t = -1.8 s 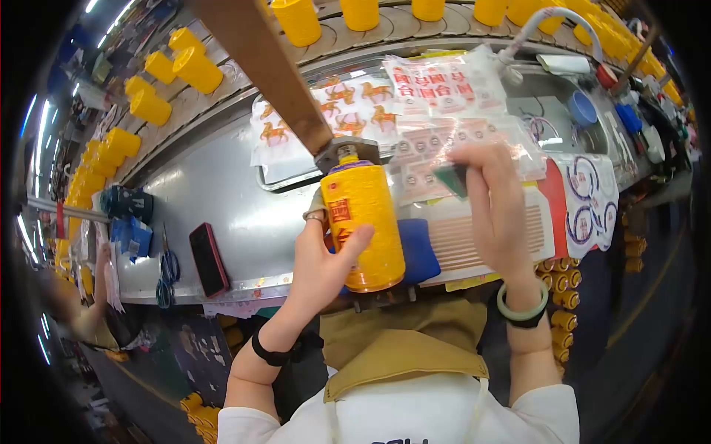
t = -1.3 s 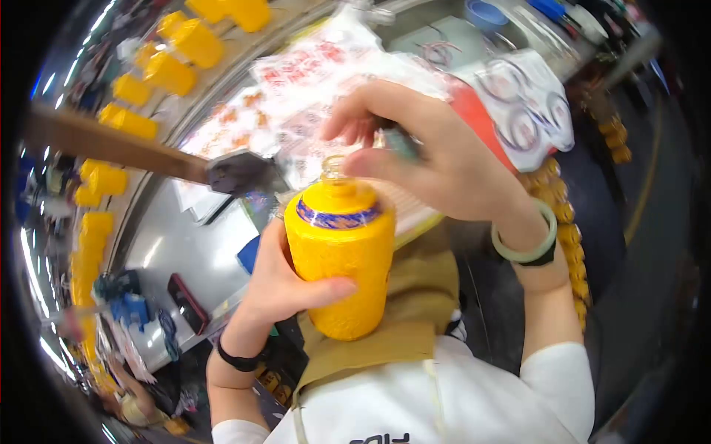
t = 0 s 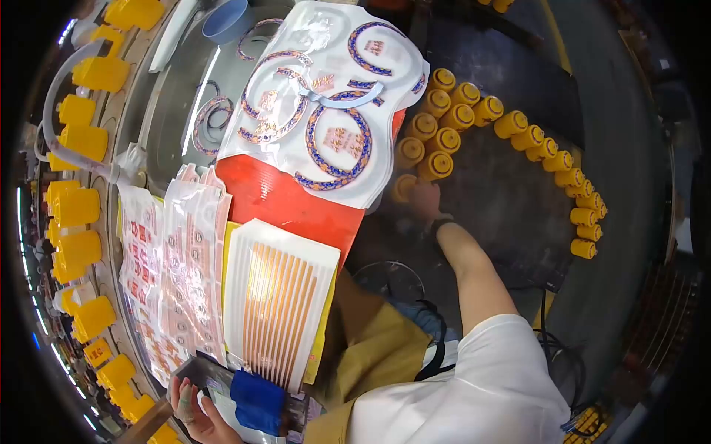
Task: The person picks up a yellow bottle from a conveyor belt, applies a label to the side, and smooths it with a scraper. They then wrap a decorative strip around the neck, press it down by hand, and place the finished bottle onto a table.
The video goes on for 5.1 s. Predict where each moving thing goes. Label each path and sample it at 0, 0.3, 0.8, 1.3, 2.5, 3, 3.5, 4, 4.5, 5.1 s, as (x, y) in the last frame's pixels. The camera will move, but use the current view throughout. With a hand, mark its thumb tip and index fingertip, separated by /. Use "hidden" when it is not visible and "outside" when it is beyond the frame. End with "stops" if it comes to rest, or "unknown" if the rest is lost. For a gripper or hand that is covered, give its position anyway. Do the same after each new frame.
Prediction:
yellow embossed bottle: hidden hidden hidden hidden (109, 373) (124, 378) (139, 382) (253, 410) (255, 376) (254, 375)
small green scraper: hidden hidden hidden hidden hidden hidden hidden outside (254, 443) (219, 364)
right hand: (410, 196)/(411, 194) (405, 191)/(408, 187) (359, 208)/(362, 210) (394, 184)/(404, 182) unknown

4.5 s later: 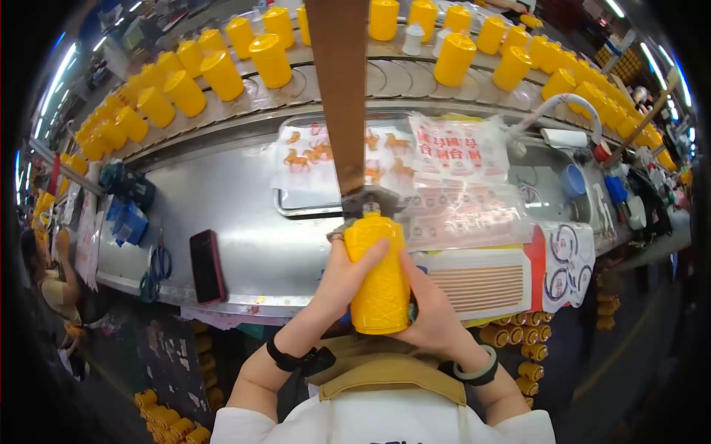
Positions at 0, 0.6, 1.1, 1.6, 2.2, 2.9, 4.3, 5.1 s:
yellow embossed bottle: (377, 273) (350, 266) (336, 270) (336, 271) (347, 273) (377, 275) (391, 271) (396, 269)
small green scraper: (412, 312) (488, 263) hidden hidden hidden (511, 214) (419, 189) (444, 199)
blue patterned decorative strip: hidden hidden hidden (580, 281) (531, 188) (477, 192) (391, 204) (402, 201)
left hand: (382, 243)/(368, 227) (376, 255)/(349, 217) (364, 250)/(341, 224) (363, 249)/(339, 221) (365, 252)/(342, 222) (395, 259)/(360, 220) (393, 253)/(344, 211) (393, 256)/(359, 212)
right hand: (378, 326)/(404, 253) (469, 270)/(474, 257) (573, 251)/(580, 251) (581, 266)/(580, 269) (543, 190)/(545, 188) (507, 180)/(500, 180) (391, 162)/(381, 165) (419, 171)/(408, 173)

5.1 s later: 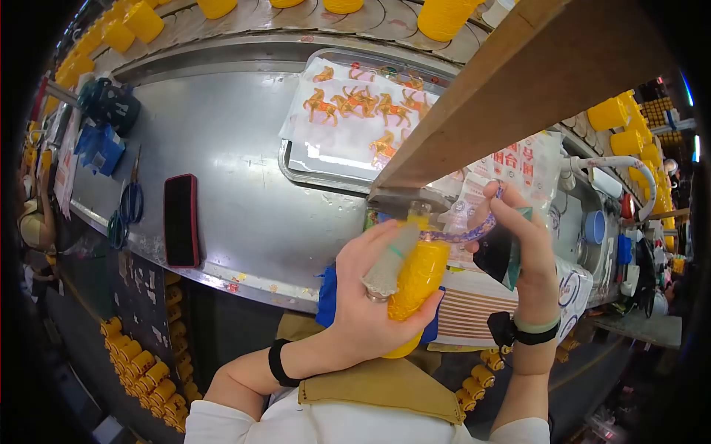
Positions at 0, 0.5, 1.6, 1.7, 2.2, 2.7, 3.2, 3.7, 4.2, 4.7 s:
small green scraper: (514, 250) (503, 277) (468, 287) (469, 286) (468, 281) (483, 277) (472, 284) (470, 280) (482, 277) (473, 277)
blue patterned decorative strip: (467, 234) (426, 234) (427, 236) (427, 236) (424, 236) (415, 233) (421, 236) stops
left hand: (429, 294)/(410, 236) (432, 292)/(409, 236) (427, 290)/(414, 234) (428, 291)/(414, 236) (427, 301)/(414, 233) (399, 294)/(380, 222) (418, 299)/(405, 236) (425, 296)/(416, 235) (398, 285)/(387, 223) (415, 291)/(411, 234)
right hand: (498, 200)/(482, 192) (477, 249)/(480, 228) (445, 259)/(441, 240) (447, 257)/(441, 240) (446, 252)/(439, 236) (464, 248)/(458, 241) (450, 255)/(439, 240) (448, 252)/(439, 235) (459, 251)/(453, 235) (453, 245)/(441, 236)

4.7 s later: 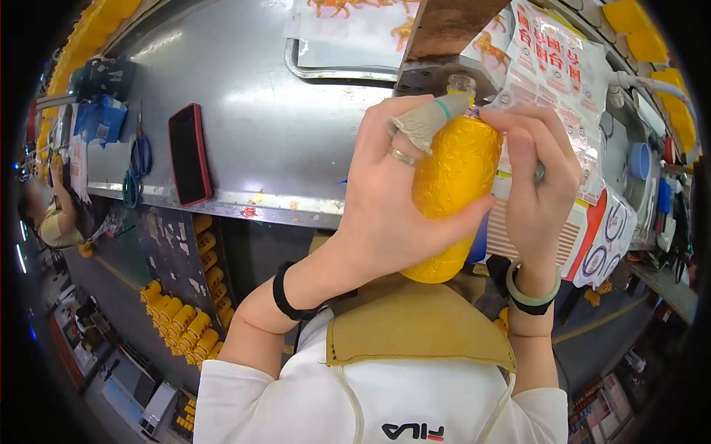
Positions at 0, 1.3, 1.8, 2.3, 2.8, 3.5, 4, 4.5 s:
small green scraper: (539, 172) (529, 177) (552, 176) (540, 178) (538, 188) (539, 187) (506, 246) (473, 293)
left hand: (464, 192)/(455, 106) (473, 197)/(455, 105) (450, 198)/(426, 101) (473, 196)/(441, 104) (473, 192)/(446, 111) (474, 191)/(454, 113) (397, 114)/(417, 79) (421, 82)/(424, 80)
right hand: (510, 125)/(494, 117) (500, 139)/(488, 112) (527, 140)/(516, 125) (507, 139)/(496, 112) (510, 146)/(499, 123) (511, 143)/(500, 124) (509, 191)/(515, 146) (452, 269)/(493, 200)

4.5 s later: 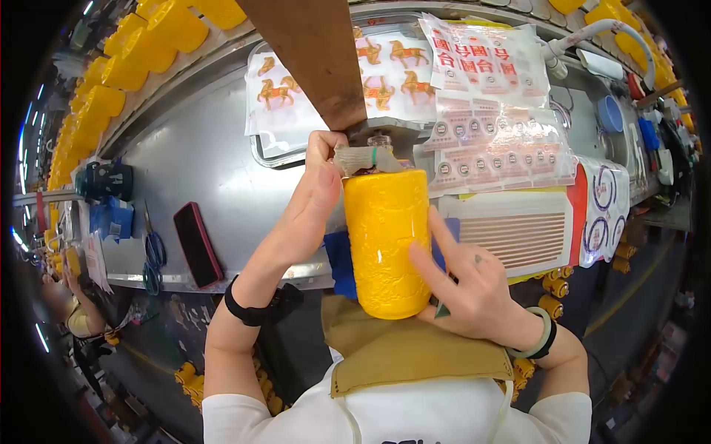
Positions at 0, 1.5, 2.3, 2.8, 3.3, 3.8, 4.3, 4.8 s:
small green scraper: (442, 311) (440, 286) (443, 294) (442, 292) (441, 293) (440, 315) (443, 289) (436, 321)
blue patterned decorative strip: hidden (407, 164) (381, 167) (387, 164) (399, 162) (402, 162) (385, 165) (399, 161)
left hand: (332, 159)/(352, 147) (323, 156)/(359, 148) (316, 205)/(339, 160) (345, 216)/(359, 174) (339, 199)/(366, 169) (315, 170)/(347, 156) (323, 202)/(350, 168) (303, 166)/(344, 147)
right hand: (427, 295)/(426, 228) (436, 272)/(421, 217) (427, 292)/(427, 224) (428, 290)/(429, 223) (426, 288)/(428, 223) (436, 289)/(419, 242) (427, 285)/(441, 216) (435, 290)/(427, 235)

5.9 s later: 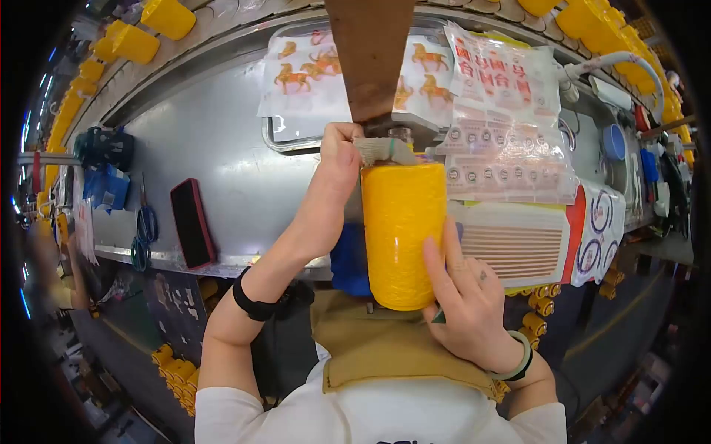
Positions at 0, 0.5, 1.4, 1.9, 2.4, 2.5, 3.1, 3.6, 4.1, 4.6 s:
small green scraper: (439, 317) (438, 313) (516, 269) (509, 225) (526, 248) (528, 266) (482, 320) (485, 310) (483, 308) (453, 295)
blue patterned decorative strip: (422, 158) (424, 158) (401, 158) (406, 157) (408, 159) (403, 166) (398, 166) (401, 159) (404, 166) hidden
thin gold strip: hidden hidden hidden (481, 227) (496, 231) (488, 242) (414, 311) (421, 305) (414, 302) hidden
left hand: (334, 141)/(372, 143) (336, 134)/(380, 143) (418, 314)/(370, 222) (415, 296)/(362, 227) (410, 288)/(375, 234) (412, 289)/(377, 243) (406, 305)/(364, 243) (397, 304)/(362, 235) (395, 313)/(358, 252) (378, 288)/(375, 275)
right hand: (440, 299)/(441, 231) (436, 294)/(426, 234) (489, 256)/(491, 239) (493, 226)/(503, 223) (514, 233)/(516, 232) (506, 250)/(506, 250) (441, 312)/(442, 311) (447, 302)/(450, 301) (447, 300)/(448, 298) (434, 299)/(439, 293)

